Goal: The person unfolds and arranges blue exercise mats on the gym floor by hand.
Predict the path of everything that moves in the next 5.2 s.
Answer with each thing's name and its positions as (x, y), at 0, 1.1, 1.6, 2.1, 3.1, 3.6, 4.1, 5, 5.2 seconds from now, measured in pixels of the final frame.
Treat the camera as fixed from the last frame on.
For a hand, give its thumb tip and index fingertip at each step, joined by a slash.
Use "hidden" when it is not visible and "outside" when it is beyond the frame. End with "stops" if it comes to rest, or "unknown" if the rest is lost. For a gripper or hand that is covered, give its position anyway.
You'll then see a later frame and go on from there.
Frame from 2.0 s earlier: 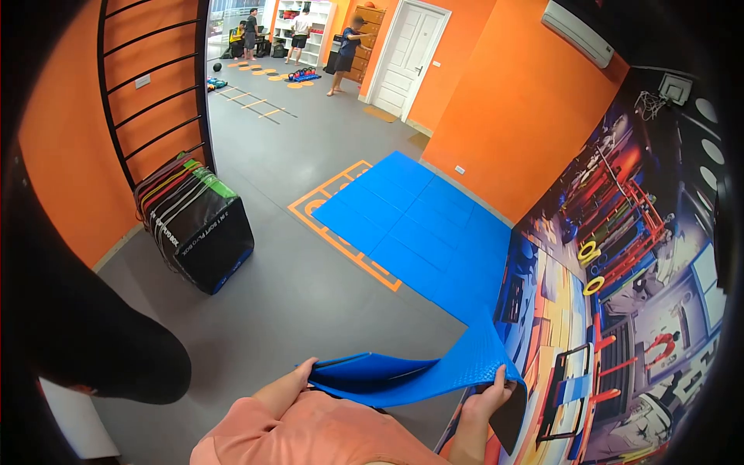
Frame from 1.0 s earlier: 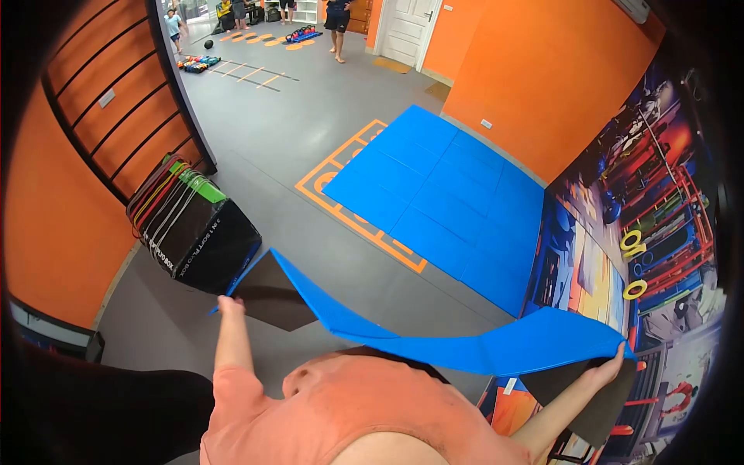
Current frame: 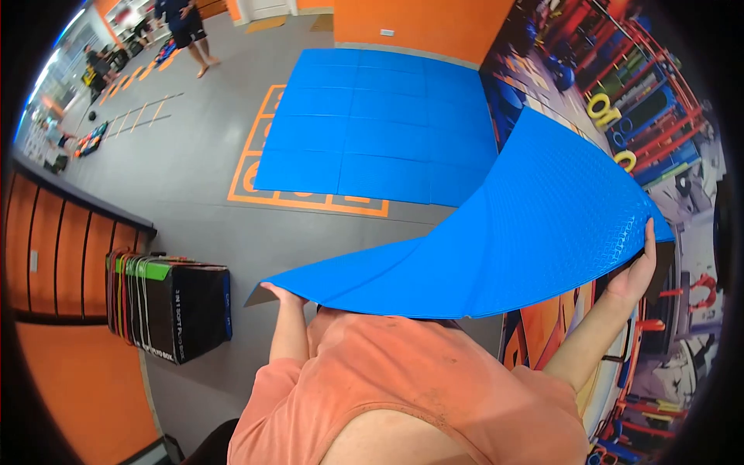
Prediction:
blue folding exercise mat: (459, 263) (404, 226) (399, 181) (389, 205) (380, 261) (400, 270) (391, 310) (479, 284) (481, 282)
left hand: (273, 273)/(295, 273) (220, 171)/(219, 159) (181, 157)/(176, 142) (285, 297)/(285, 297) (314, 366)/(311, 365) (420, 344)/(414, 305) (392, 349)/(392, 336) (441, 363)/(427, 360) (416, 408)/(403, 411)
right hand: (652, 220)/(638, 208) (609, 217)/(608, 220) (597, 195)/(594, 195) (518, 240)/(523, 233) (439, 269)/(439, 271) (397, 313)/(397, 302) (440, 337)/(436, 322) (546, 286)/(542, 277) (548, 288)/(545, 280)

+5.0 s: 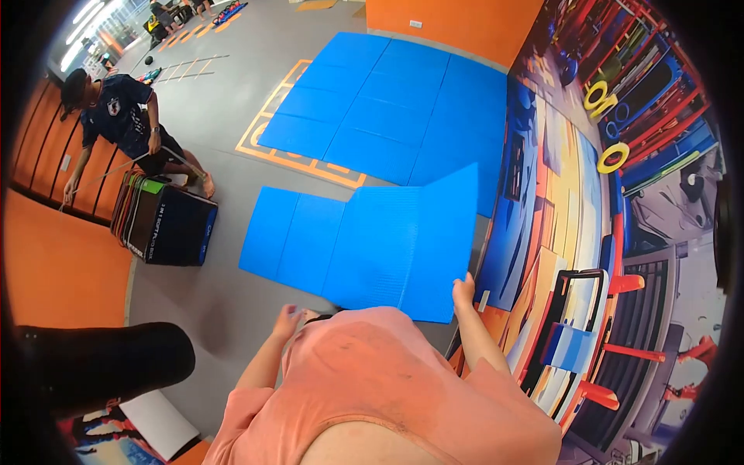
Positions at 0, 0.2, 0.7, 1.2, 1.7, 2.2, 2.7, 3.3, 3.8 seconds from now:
left hand: (302, 313)/(294, 305) (275, 353)/(268, 352) (297, 356)/(290, 355) (295, 344)/(290, 340) (281, 339)/(281, 335) (235, 325)/(235, 321) (228, 323)/(228, 319) (207, 326)/(204, 319) (210, 356)/(207, 343)
right hand: (458, 281)/(457, 270) (467, 288)/(468, 279) (469, 294)/(469, 298) (443, 314)/(446, 313) (432, 323)/(435, 321) (366, 326)/(370, 325) (333, 351)/(343, 346) (328, 342)/(344, 338) (251, 376)/(262, 365)

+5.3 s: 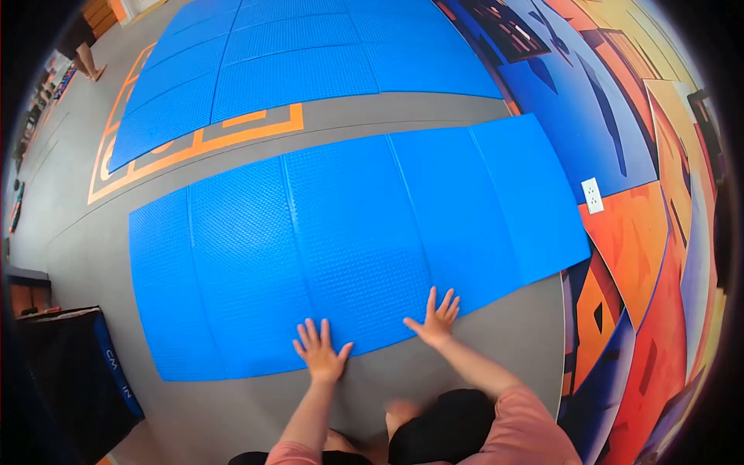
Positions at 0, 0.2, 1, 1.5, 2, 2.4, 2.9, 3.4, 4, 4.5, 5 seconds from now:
blue folding exercise mat: (355, 244) (334, 238) (326, 194) (322, 189) (333, 190) stops
left hand: (351, 345)/(321, 320) (321, 342)/(294, 316) (285, 295)/(258, 272) (271, 337)/(246, 320) (269, 337)/(251, 322) unknown
right hand: (407, 319)/(440, 286) (376, 323)/(411, 291) (363, 263)/(396, 235) (356, 273)/(371, 247) outside unknown

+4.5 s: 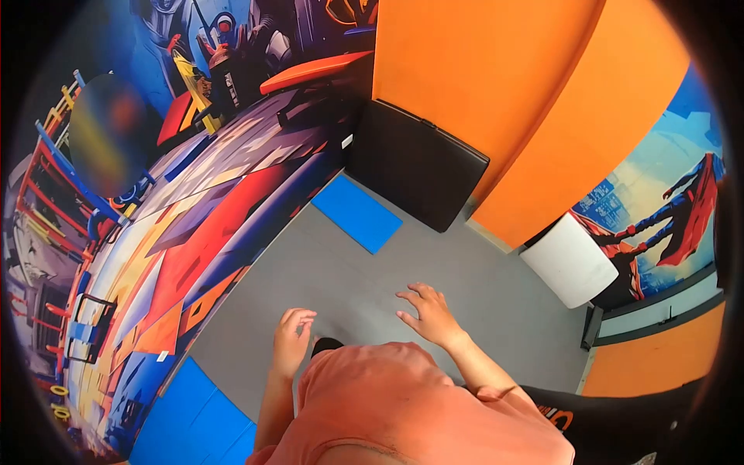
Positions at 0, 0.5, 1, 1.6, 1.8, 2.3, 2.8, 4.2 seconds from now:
left hand: (308, 323)/(313, 314) (307, 218)/(316, 213) (379, 179)/(384, 174) (431, 166)/(436, 161) (431, 169)/(432, 164) (413, 145)/(405, 143) (386, 136)/(379, 142) (411, 137)/(404, 145)
right hand: (401, 315)/(399, 297) (396, 227)/(400, 213) (463, 193)/(468, 183) (492, 153)/(490, 145) (485, 141)/(483, 133) (457, 114)/(454, 108) (434, 124)/(430, 119) (414, 130)/(405, 131)

